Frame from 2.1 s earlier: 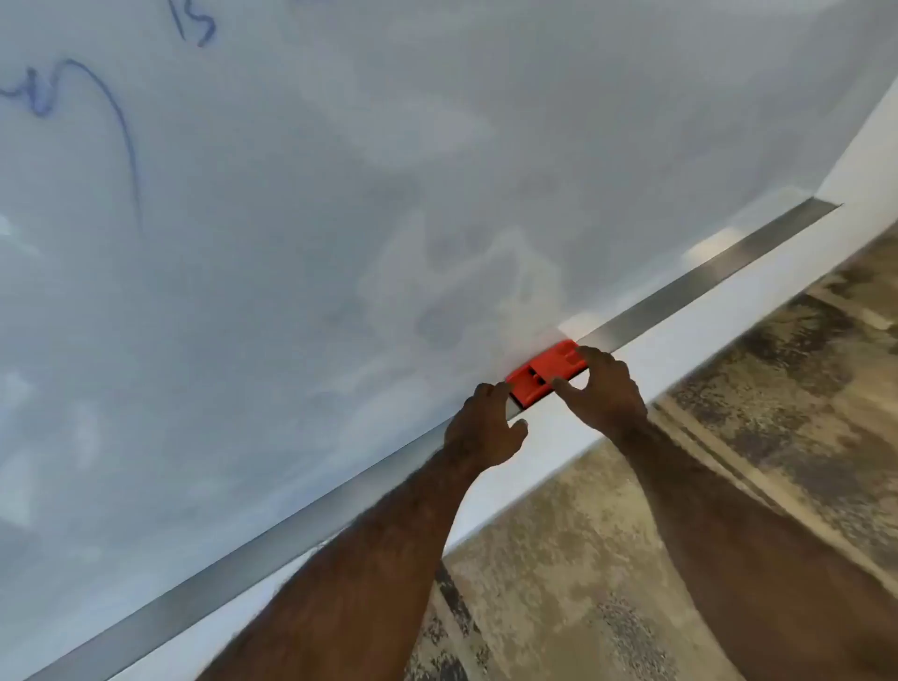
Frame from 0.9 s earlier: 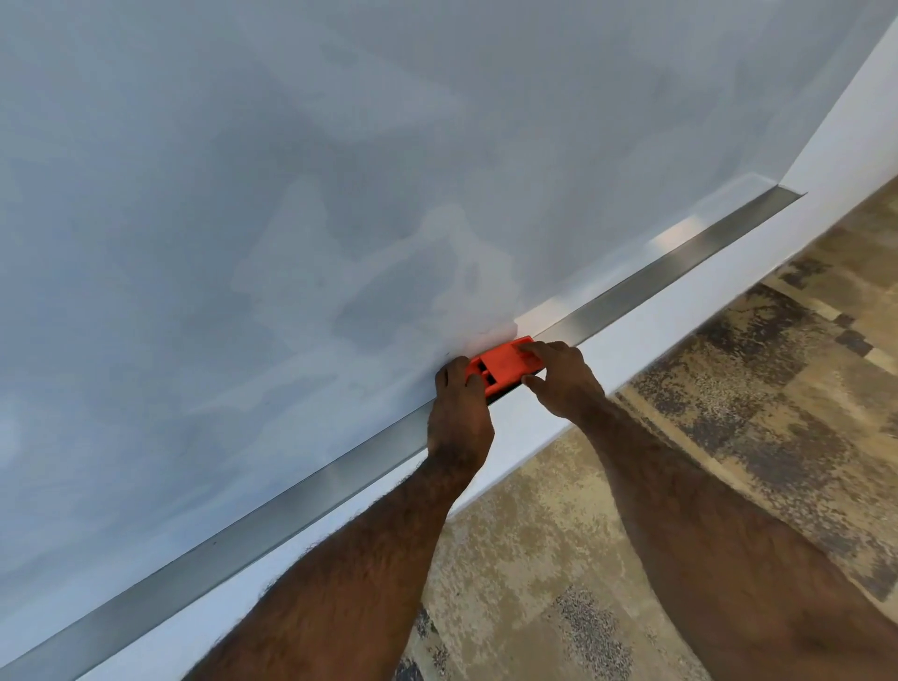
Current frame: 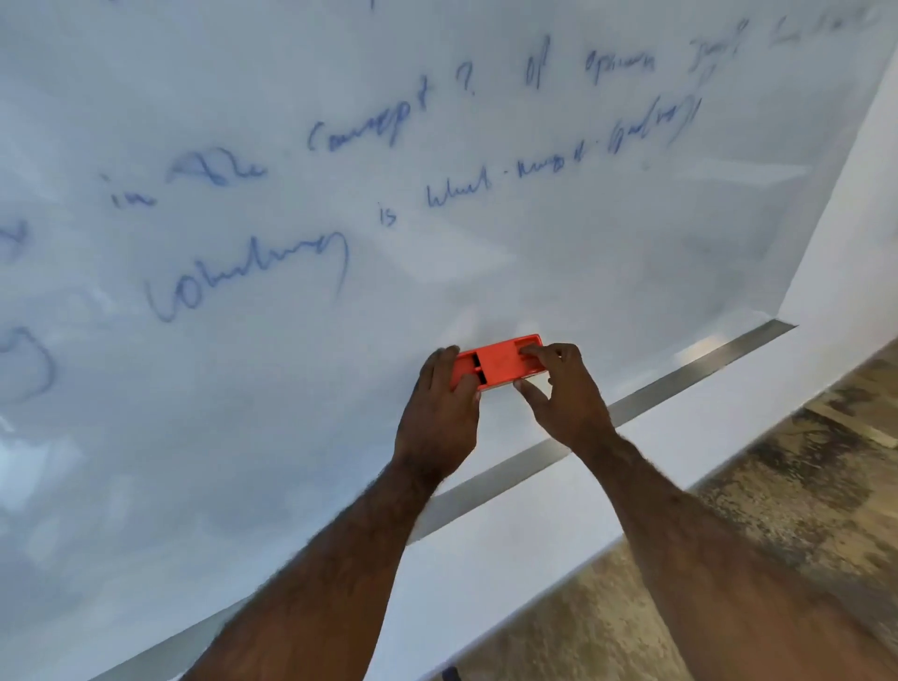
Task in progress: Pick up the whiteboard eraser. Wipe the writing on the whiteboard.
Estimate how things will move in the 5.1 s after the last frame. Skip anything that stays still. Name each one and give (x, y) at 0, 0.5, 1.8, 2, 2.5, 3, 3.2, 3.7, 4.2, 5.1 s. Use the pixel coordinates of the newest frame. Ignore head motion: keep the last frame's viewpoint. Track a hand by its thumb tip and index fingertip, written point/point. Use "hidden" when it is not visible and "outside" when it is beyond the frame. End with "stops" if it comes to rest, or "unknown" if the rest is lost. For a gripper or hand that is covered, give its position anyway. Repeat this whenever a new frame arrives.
red whiteboard eraser: (497, 362) (279, 240) hidden hidden hidden hidden hidden hidden hidden hidden
left hand: (468, 394)/(468, 382) (224, 287)/(214, 289) unknown
right hand: (519, 384)/(526, 351) (310, 282)/(334, 211) unknown

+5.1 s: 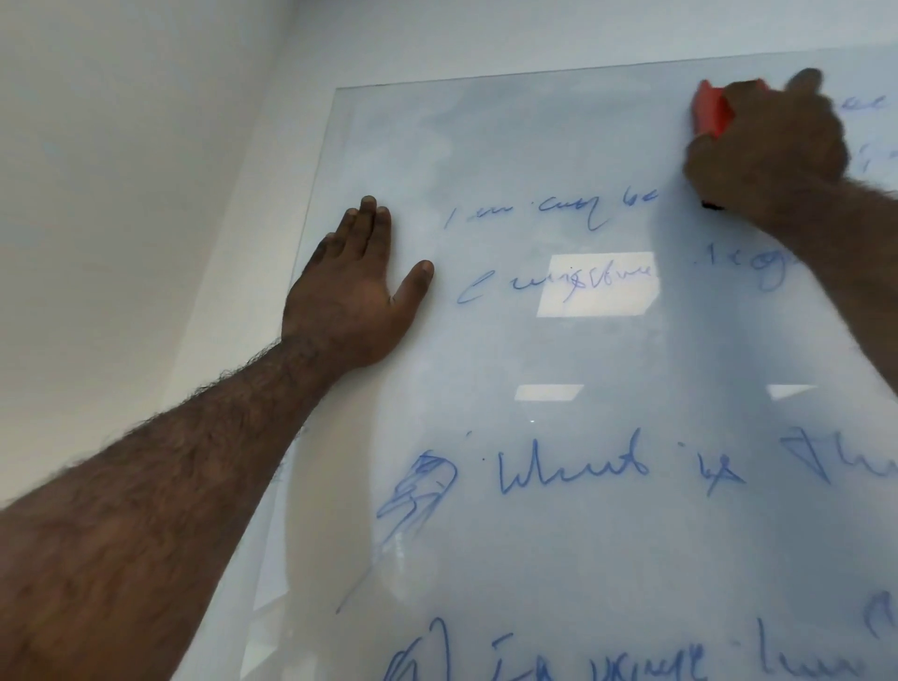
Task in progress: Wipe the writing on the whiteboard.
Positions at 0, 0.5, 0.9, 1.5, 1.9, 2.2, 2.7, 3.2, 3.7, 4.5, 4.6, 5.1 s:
red whiteboard eraser: (724, 124) (441, 212) (752, 190) (754, 218) (477, 265) (510, 263) (814, 199) (823, 149) outside outside outside (895, 131)
left hand: (418, 263)/(375, 202) (384, 256)/(366, 203) (396, 268)/(378, 218) (400, 306)/(384, 250) (385, 311)/(367, 250) (383, 313)/(367, 251) (466, 266)/(412, 222) (717, 224)/(652, 173) (781, 226)/(692, 170) (773, 232)/(690, 172) (770, 234)/(688, 174) (869, 231)/(782, 167)
right hand: (713, 111)/(747, 104) (433, 244)/(430, 189) (727, 213)/(771, 145) (721, 236)/(770, 183) (462, 303)/(471, 234) (513, 306)/(503, 238) (788, 231)/(830, 157) (806, 174)/(837, 107) outside outside outside outside

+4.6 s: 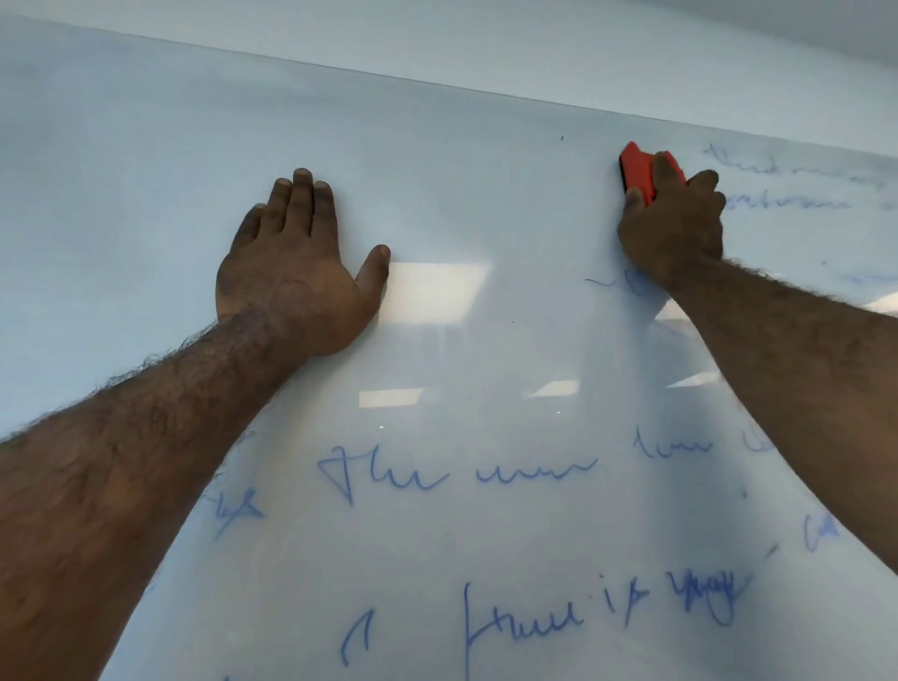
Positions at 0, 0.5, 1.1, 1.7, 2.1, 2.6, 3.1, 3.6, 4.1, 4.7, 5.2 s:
red whiteboard eraser: (650, 180) (493, 165) (666, 151) (695, 206) (711, 236) (683, 246) (770, 251) (603, 269) (532, 261) (527, 281) (362, 287)
left hand: (374, 245)/(311, 178) (448, 250)/(402, 183) (461, 252)/(417, 189) (457, 253)/(415, 193) (458, 258)/(416, 199) (458, 255)/(415, 199) (459, 253)/(423, 196) (345, 243)/(301, 184) (174, 255)/(125, 185) (123, 295)/(86, 224) unknown
right hand: (636, 193)/(671, 157) (497, 186)/(496, 125) (660, 152)/(666, 130) (691, 227)/(711, 179) (697, 245)/(729, 201) (679, 269)/(693, 214) (750, 261)/(793, 221) (601, 299)/(606, 235) (512, 284)/(542, 224) (526, 312)/(537, 245) unknown

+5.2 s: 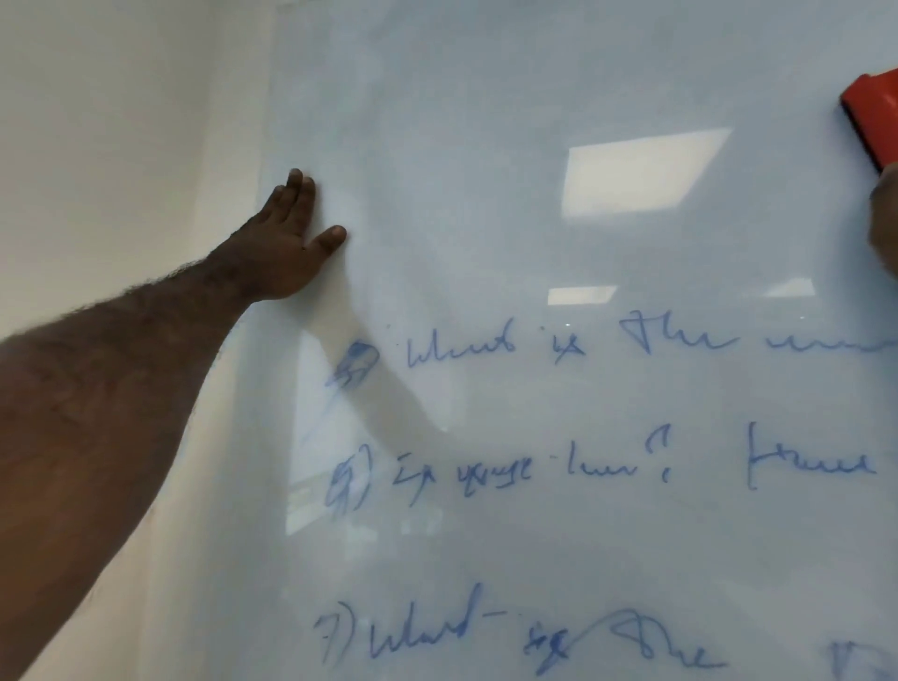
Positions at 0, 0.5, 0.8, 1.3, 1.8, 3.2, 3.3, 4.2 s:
red whiteboard eraser: (650, 177) (486, 203) (400, 217) (322, 482) (381, 316) (811, 307) outside (422, 449)

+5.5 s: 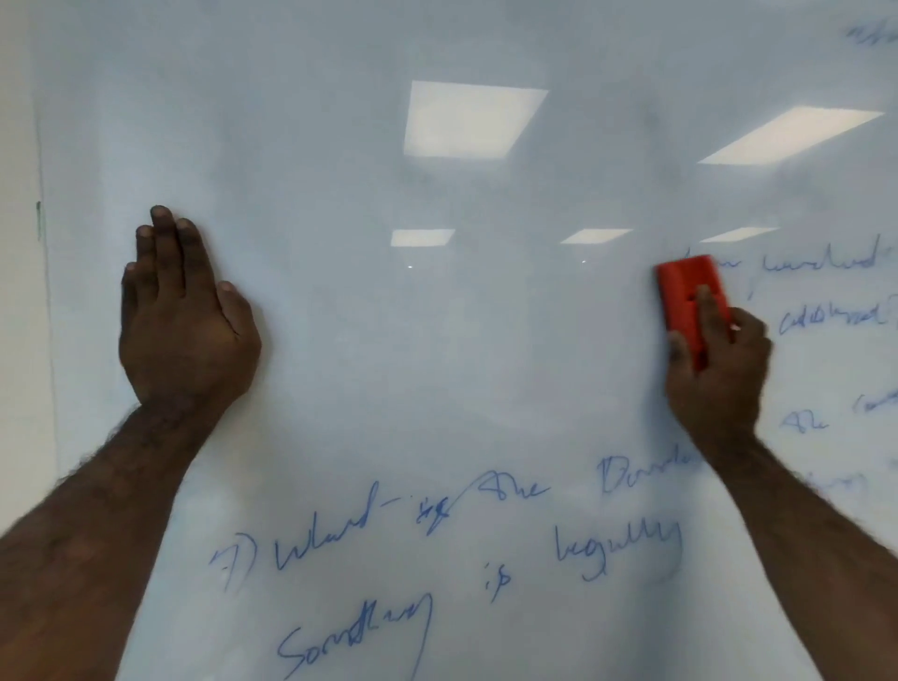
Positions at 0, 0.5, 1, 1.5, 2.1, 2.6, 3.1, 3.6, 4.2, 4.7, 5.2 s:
red whiteboard eraser: (693, 309) (591, 277) (808, 285) (717, 277) (739, 241) (864, 275) (752, 212) outside (760, 276) (643, 253) (506, 218)
left hand: (215, 282)/(169, 218) (398, 265)/(368, 206) (482, 269)/(459, 207) (483, 272)/(462, 209) (481, 271)/(460, 210) (563, 282)/(541, 224) (583, 286)/(560, 229) (585, 285)/(563, 230) (594, 291)/(572, 237) (449, 329)/(425, 270) (275, 328)/(242, 266)
right hand: (677, 335)/(713, 286) (582, 310)/(597, 253) (781, 295)/(838, 267) (704, 303)/(741, 250) (716, 259)/(761, 209) (843, 290)/(893, 257) (741, 241)/(767, 187) (897, 268)/outside (738, 297)/(776, 255) (620, 276)/(654, 228) (488, 251)/(513, 196)

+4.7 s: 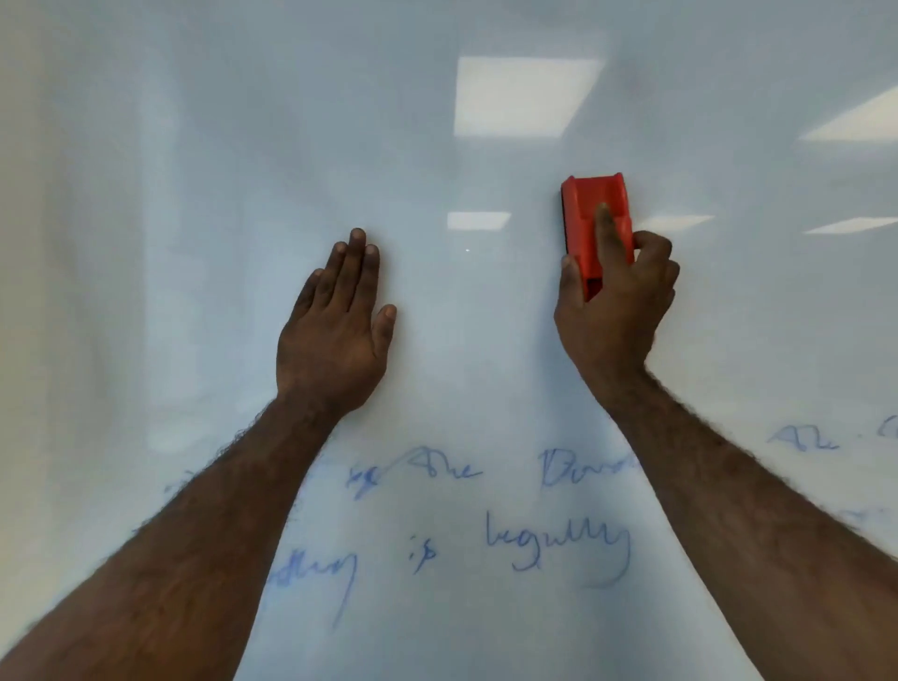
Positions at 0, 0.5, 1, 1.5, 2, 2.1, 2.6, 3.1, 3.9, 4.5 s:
red whiteboard eraser: (596, 233) (443, 192) (226, 410) (213, 437) (207, 573) (211, 663) (368, 251) (321, 639) (393, 634) (509, 481)
left hand: (382, 304)/(363, 244) (218, 292)/(192, 234) (128, 338)/(109, 284) (123, 343)/(106, 289) (123, 344)/(102, 290) (121, 343)/(100, 289) (124, 352)/(94, 300) (128, 369)/(91, 321) (266, 394)/(240, 343) (335, 387)/(321, 334)
right hand: (570, 258)/(611, 206) (424, 226)/(452, 169) (241, 442)/(217, 398) (234, 452)/(194, 428) (230, 593)/(193, 572) (237, 667)/(200, 663) (368, 281)/(376, 223) (347, 650)/(304, 635) (420, 645)/(381, 629) (499, 511)/(510, 470)

